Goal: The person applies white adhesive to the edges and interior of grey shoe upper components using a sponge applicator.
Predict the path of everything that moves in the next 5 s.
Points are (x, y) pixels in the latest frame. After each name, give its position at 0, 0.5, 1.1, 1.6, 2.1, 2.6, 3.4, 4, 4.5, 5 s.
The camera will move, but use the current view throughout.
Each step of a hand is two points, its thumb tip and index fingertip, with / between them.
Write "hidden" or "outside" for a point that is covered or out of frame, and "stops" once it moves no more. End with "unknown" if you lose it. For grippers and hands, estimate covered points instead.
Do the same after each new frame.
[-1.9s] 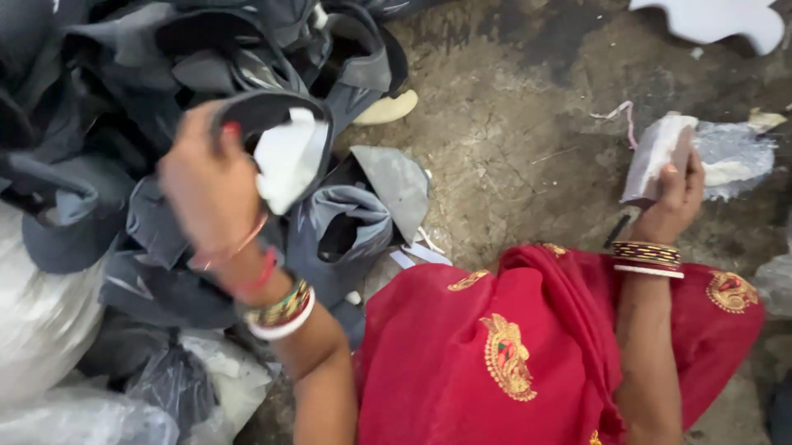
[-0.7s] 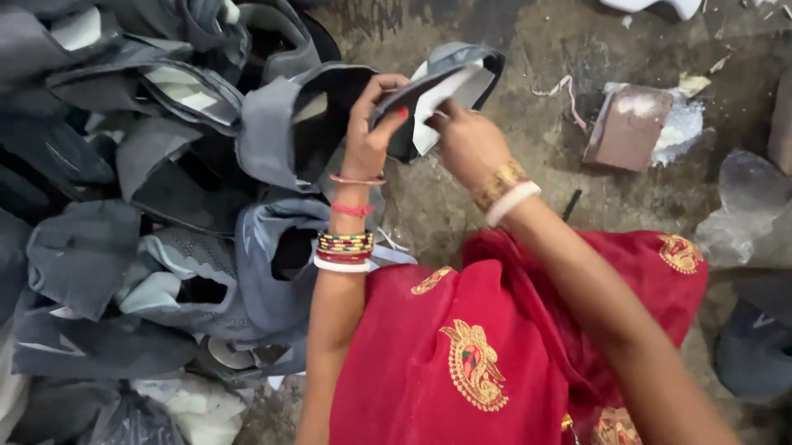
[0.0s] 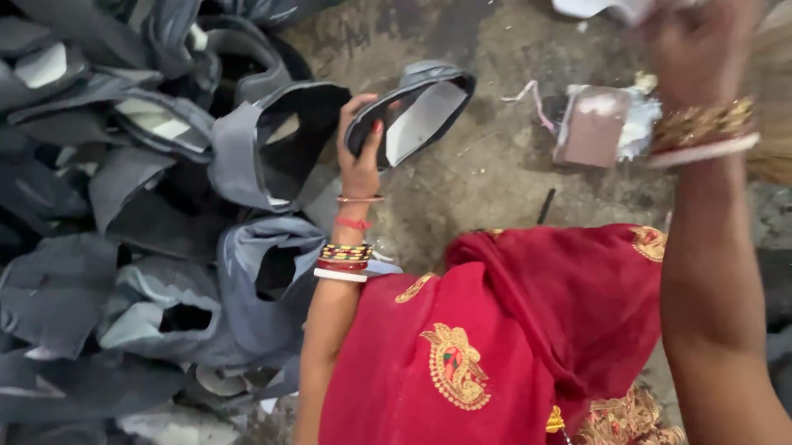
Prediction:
brown and white sponge block: (593, 125) (605, 119) (576, 135) (452, 113) (458, 106) (464, 98) (439, 117) (495, 104) (457, 138) (504, 134)
grey shoe upper with white heel lining: (411, 114) (396, 100) (461, 80) (465, 86) (505, 106) (426, 100) (421, 101) (480, 93) (490, 83) (502, 66)
left hand: (380, 123)/(373, 103) (368, 123)/(369, 104) (427, 78)/(439, 75) (434, 96)/(430, 86) (480, 133)/(489, 93) (402, 121)/(398, 106) (404, 129)/(401, 112) (437, 128)/(435, 96) (470, 69)/(468, 41) (492, 39)/(477, 16)
right hand: (640, 41)/(634, 27) (559, 139)/(603, 93) (571, 141)/(588, 110) (460, 123)/(453, 102) (463, 121)/(466, 91) (458, 116)/(442, 84) (438, 144)/(419, 112) (480, 120)/(471, 95) (437, 169)/(425, 148) (460, 141)/(447, 118)

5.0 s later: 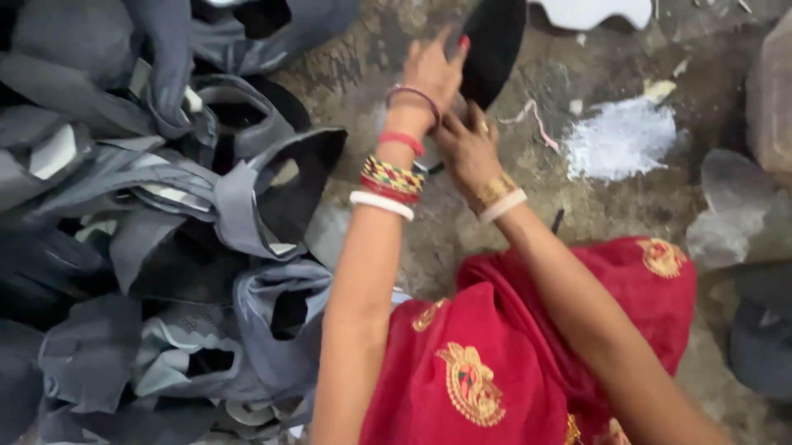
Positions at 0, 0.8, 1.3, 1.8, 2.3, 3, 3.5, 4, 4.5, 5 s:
brown and white sponge block: (481, 138) (584, 122) (472, 34) (441, 79) (449, 125) (454, 94) (534, 125) (526, 112) (455, 85) (425, 100)
grey shoe upper with white heel lining: (476, 68) (456, 75) (416, 137) (393, 145) (409, 142) (406, 142) (417, 139) (410, 137) (427, 140) (423, 123)
left hand: (463, 42)/(447, 19) (427, 87)/(422, 53) (387, 167)/(378, 130) (430, 194)/(423, 153) (412, 179)/(421, 153) (415, 176)/(412, 154) (413, 159)/(412, 152) (409, 155)/(407, 144) (410, 130)/(406, 115) (399, 160)/(405, 130)
right hand: (442, 146)/(427, 124) (605, 135)/(590, 88) (519, 31)/(471, 16) (468, 78)/(442, 59) (444, 161)/(423, 128) (464, 132)/(443, 95) (515, 144)/(532, 107) (514, 142)/(516, 100) (462, 124)/(438, 90) (441, 138)/(414, 108)

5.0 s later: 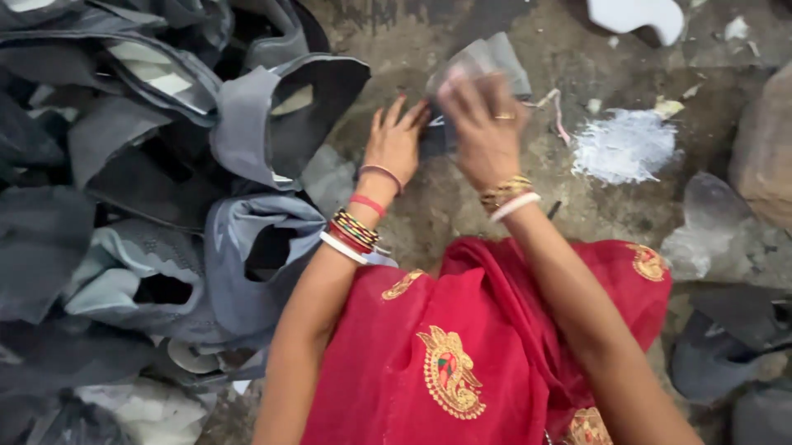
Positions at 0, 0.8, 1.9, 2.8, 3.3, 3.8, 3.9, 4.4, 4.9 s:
brown and white sponge block: (464, 79) (491, 49) (599, 142) outside outside outside (751, 144) (656, 145) (562, 147)
grey shoe upper with white heel lining: (282, 119) (282, 119) (282, 119) (488, 88) (500, 74) (556, 62) (547, 73) (532, 87) (515, 84)
right hand: (470, 122)/(451, 84) (495, 86)/(472, 48) (625, 158)/(632, 117) outside outside outside (789, 165)/(771, 132) (627, 169)/(647, 122) (586, 165)/(578, 121)

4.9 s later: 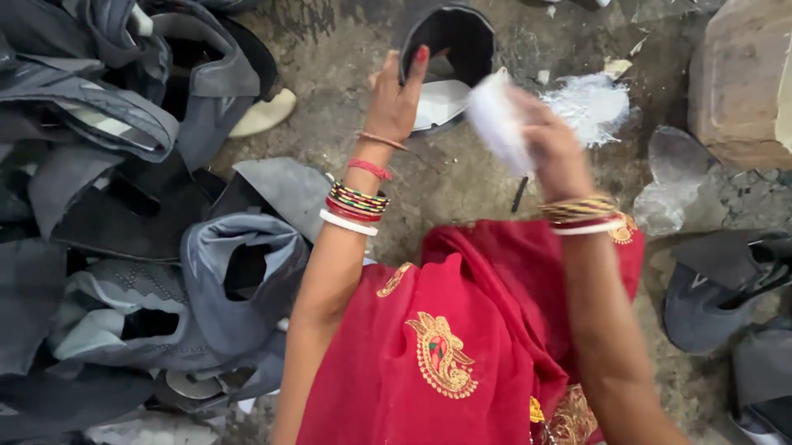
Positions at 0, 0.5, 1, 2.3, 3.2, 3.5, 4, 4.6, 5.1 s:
brown and white sponge block: (501, 121) (434, 100) (427, 109) (388, 110) (416, 115) (423, 117) (434, 118) (447, 120) (531, 141)
grey shoe upper with white heel lining: (445, 68) (442, 75) (422, 85) (395, 92) (427, 65) (463, 53) (467, 54) (455, 62) (417, 78)
left hand: (420, 81)/(426, 52) (412, 86)/(401, 72) (381, 114)/(378, 97) (360, 114)/(337, 101) (415, 58)/(415, 38) (454, 58)/(452, 52) (464, 32)/(450, 16) (449, 49)/(435, 27) (390, 98)/(390, 70)
right hand: (526, 135)/(512, 93) (419, 133)/(411, 95) (429, 121)/(420, 98) (389, 140)/(368, 104) (403, 154)/(388, 130) (410, 122)/(406, 90) (422, 96)/(416, 67) (434, 148)/(416, 117) (569, 150)/(536, 100)

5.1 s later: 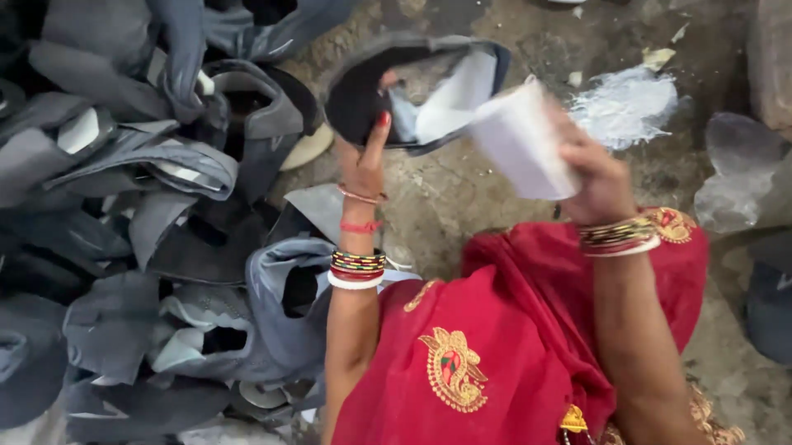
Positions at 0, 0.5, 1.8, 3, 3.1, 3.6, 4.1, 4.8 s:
brown and white sponge block: (525, 142) (440, 44) (424, 79) (443, 73) (407, 78) (490, 85) (529, 89) (383, 92)
grey shoe upper with white heel lining: (416, 94) (392, 142) (373, 139) (386, 137) (379, 143) (399, 130) (414, 110) (402, 121)
left hand: (386, 117)/(386, 92) (352, 171)/(350, 150) (413, 177)/(404, 139) (405, 166)/(399, 147) (399, 161)/(397, 147) (401, 151)/(399, 144) (386, 112)/(387, 106) (388, 158)/(386, 129)
right hand: (561, 149)/(529, 101) (477, 26)/(430, 16) (451, 67)/(416, 63) (436, 115)/(417, 79) (416, 118)/(391, 88) (473, 112)/(478, 67) (527, 107)/(546, 59) (403, 131)/(371, 103)

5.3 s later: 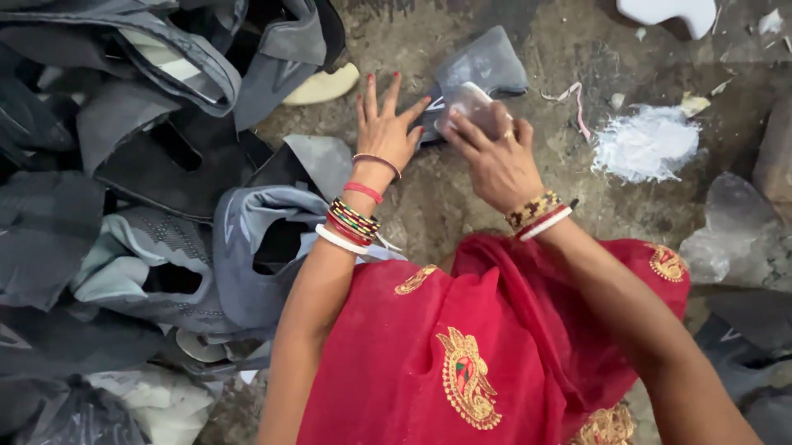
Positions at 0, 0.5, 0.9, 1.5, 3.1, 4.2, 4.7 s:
brown and white sponge block: (470, 114) (562, 56) (599, 137) (600, 127) (611, 141) (578, 161) (587, 162)
grey shoe upper with white heel lining: (460, 87) (458, 92) outside hidden hidden hidden hidden
grey shoe upper with light grey heel: (314, 167) (314, 167) (314, 167) (337, 188) (488, 67) (473, 73) (542, 80)
left hand: (421, 130)/(429, 97) (425, 133)/(408, 110) (740, 219)/(771, 209) (339, 157)/(303, 154) (445, 8)/outside (579, 71)/(524, 19) (522, 66)/(524, 35)
right hand: (473, 151)/(446, 120) (573, 78)/(583, 31) (609, 160)/(624, 119) (611, 144)/(630, 103) (621, 161)/(644, 122) (583, 180)/(596, 137) (632, 177)/(620, 121)

